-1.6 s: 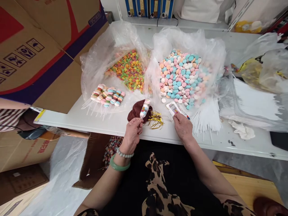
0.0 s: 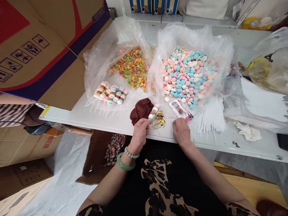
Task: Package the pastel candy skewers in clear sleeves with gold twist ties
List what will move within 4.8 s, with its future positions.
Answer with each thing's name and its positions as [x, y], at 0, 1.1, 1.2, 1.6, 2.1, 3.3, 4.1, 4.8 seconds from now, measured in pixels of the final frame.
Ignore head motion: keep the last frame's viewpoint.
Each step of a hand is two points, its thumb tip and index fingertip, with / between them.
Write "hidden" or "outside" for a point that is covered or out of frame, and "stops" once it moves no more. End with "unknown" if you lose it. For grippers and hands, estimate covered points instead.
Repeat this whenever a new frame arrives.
sleeved pastel candy skewer: [154, 112] [161, 111] [162, 110] [170, 133] [153, 96] hidden hidden hidden
gold twist tie: [173, 122] [158, 122] [158, 122] [157, 134] [154, 109] hidden hidden hidden
left hand: [152, 120]/[148, 123] [158, 120]/[156, 125] [158, 121]/[155, 126] [160, 133]/[161, 133] [150, 115]/[152, 112] [133, 128]/[134, 130] [141, 113]/[143, 111] [153, 115]/[151, 109]
right hand: [175, 123]/[173, 125] [159, 121]/[161, 124] [158, 122]/[161, 123] [159, 136]/[157, 134] [153, 109]/[152, 116] [171, 113]/[168, 115] [185, 114]/[186, 112] [182, 110]/[180, 112]

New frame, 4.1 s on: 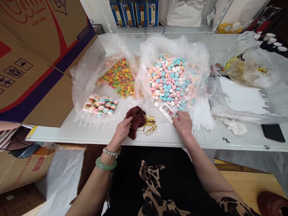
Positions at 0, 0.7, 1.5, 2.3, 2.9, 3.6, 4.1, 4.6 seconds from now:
brown cloth: [136, 120] [133, 115] [127, 118] [126, 124] [131, 123] [134, 117] stops
clear printed sleeve: [170, 113] [163, 113] [80, 139] [61, 141] [62, 140] [56, 134] [117, 125] [132, 117]
pastel candy skewer: [113, 107] [113, 107] [113, 107] [113, 107] [113, 107] [115, 100] [125, 112] [150, 106]
left hand: [132, 121]/[135, 118] [143, 122]/[141, 116] [111, 132]/[115, 130] [101, 134]/[99, 134] [96, 133]/[99, 133] [97, 127]/[99, 127] [132, 121]/[133, 122] [139, 117]/[139, 116]
right hand: [175, 117]/[176, 114] [169, 114]/[168, 116] [115, 134]/[119, 136] [126, 115]/[128, 115] [137, 119]/[136, 120] [121, 114]/[125, 113] [134, 122]/[136, 123] [144, 116]/[147, 120]

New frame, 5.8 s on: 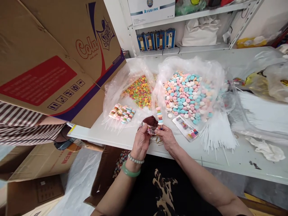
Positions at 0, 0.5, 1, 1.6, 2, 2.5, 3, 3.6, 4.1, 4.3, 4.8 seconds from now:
clear printed sleeve: [149, 128] [149, 130] [149, 126] [149, 127] [150, 128] [147, 134] [148, 136] [165, 161] [165, 159] [158, 156] [162, 167]
pastel candy skewer: [160, 116] [157, 118] [160, 117] [175, 110] [172, 106] [156, 120] [153, 122] [175, 122] [185, 127] [187, 130] [191, 134]
pink round candy: hidden hidden hidden hidden [169, 115] [156, 132] [153, 138] [160, 152] [165, 163] [167, 168] [161, 149]
left hand: [147, 123]/[148, 123] [142, 125]/[141, 126] [148, 125]/[151, 127] [152, 127]/[150, 127] [154, 130]/[153, 127] [155, 130]/[156, 129] [154, 130]/[155, 131] [171, 164]/[176, 165] [170, 161]/[171, 163] [167, 159]/[164, 161] [167, 169]/[166, 169]
right hand: [155, 131]/[157, 129] [154, 132]/[155, 130] [156, 127]/[158, 130] [177, 113]/[177, 114] [169, 117]/[171, 119] [156, 131]/[159, 133] [155, 133]/[156, 134] [175, 132]/[179, 136] [182, 136]/[185, 140] [185, 140]/[188, 144] [188, 144]/[191, 149]

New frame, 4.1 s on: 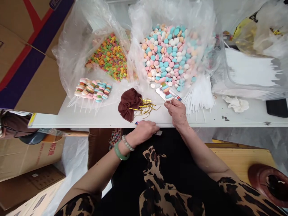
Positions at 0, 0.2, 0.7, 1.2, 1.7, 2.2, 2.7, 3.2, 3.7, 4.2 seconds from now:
clear printed sleeve: [151, 129] [143, 128] [148, 136] [126, 106] [127, 105] [125, 105] [129, 108] [135, 109] [124, 105] [141, 99]
pastel candy skewer: [166, 92] [169, 94] [172, 97] [147, 107] [144, 106] [143, 106] [145, 107] [145, 108] [145, 96] [146, 94]
pink round candy: [150, 132] [152, 135] [144, 120] [132, 101] [133, 100] [134, 101] [137, 103] [140, 103] [140, 89] [141, 85]
left hand: [156, 130]/[157, 131] [152, 129]/[150, 131] [154, 136]/[153, 136] [135, 100]/[137, 97] [135, 97]/[136, 97] [132, 98]/[133, 97] [136, 100]/[137, 100] [139, 101]/[141, 101] [119, 95]/[126, 94] [127, 104]/[125, 103]
right hand: [165, 103]/[168, 107] [168, 107]/[171, 110] [171, 110]/[174, 114] [156, 115]/[156, 120] [153, 112]/[150, 115] [151, 112]/[149, 116] [152, 113]/[150, 116] [150, 113]/[149, 117] [147, 104]/[146, 106] [148, 102]/[147, 102]

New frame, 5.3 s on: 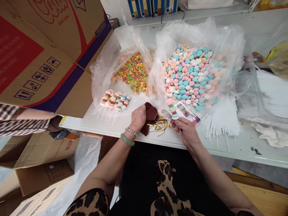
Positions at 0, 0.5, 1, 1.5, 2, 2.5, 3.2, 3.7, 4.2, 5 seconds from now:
clear printed sleeve: [169, 118] [170, 122] [161, 123] [154, 117] [152, 119] [154, 120] [138, 114] [148, 119] [152, 118] [151, 119]
pastel candy skewer: [173, 112] [172, 112] [164, 114] [163, 117] [166, 116] [162, 115] [161, 121] [160, 115] [162, 113] [162, 112]
pink round candy: [170, 103] [169, 103] [160, 105] [158, 109] [162, 106] [157, 107] [154, 115] [156, 104] [156, 105] [159, 103]
left hand: [145, 109]/[146, 110] [141, 115]/[140, 116] [161, 122]/[161, 123] [157, 115]/[156, 114] [162, 118]/[159, 119] [158, 117]/[159, 117] [132, 110]/[133, 112] [148, 112]/[150, 111] [162, 121]/[161, 119] [159, 120]/[157, 121]
right hand: [175, 120]/[173, 119] [174, 122]/[171, 121] [167, 124]/[164, 121] [169, 126]/[166, 123] [168, 126]/[164, 123] [166, 125]/[165, 126] [167, 130]/[167, 133] [162, 125]/[159, 123] [165, 123]/[163, 123] [166, 123]/[164, 123]

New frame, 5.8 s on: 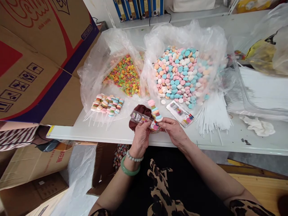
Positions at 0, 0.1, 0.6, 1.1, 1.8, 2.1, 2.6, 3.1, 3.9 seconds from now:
clear printed sleeve: [145, 121] [144, 121] [144, 120] [145, 118] [140, 117] [137, 118] [138, 115] [135, 116] [138, 116]
pastel candy skewer: [156, 113] [154, 114] [157, 112] [157, 111] [159, 123] [159, 124] [157, 126] [154, 127] [152, 125]
pink round candy: [151, 103] [149, 105] [152, 103] [153, 102] [152, 117] [151, 119] [149, 122] [146, 124] [145, 120]
left hand: [153, 121]/[151, 120] [153, 120]/[151, 119] [154, 121]/[150, 123] [154, 119]/[155, 120] [140, 115]/[143, 116] [139, 115]/[142, 116] [140, 116]/[143, 118] [139, 117]/[143, 119] [149, 122]/[148, 119]
right hand: [159, 123]/[158, 125] [158, 123]/[159, 126] [159, 123]/[158, 124] [159, 121]/[160, 124] [166, 131]/[165, 133] [166, 129]/[165, 133] [165, 131]/[163, 133] stops

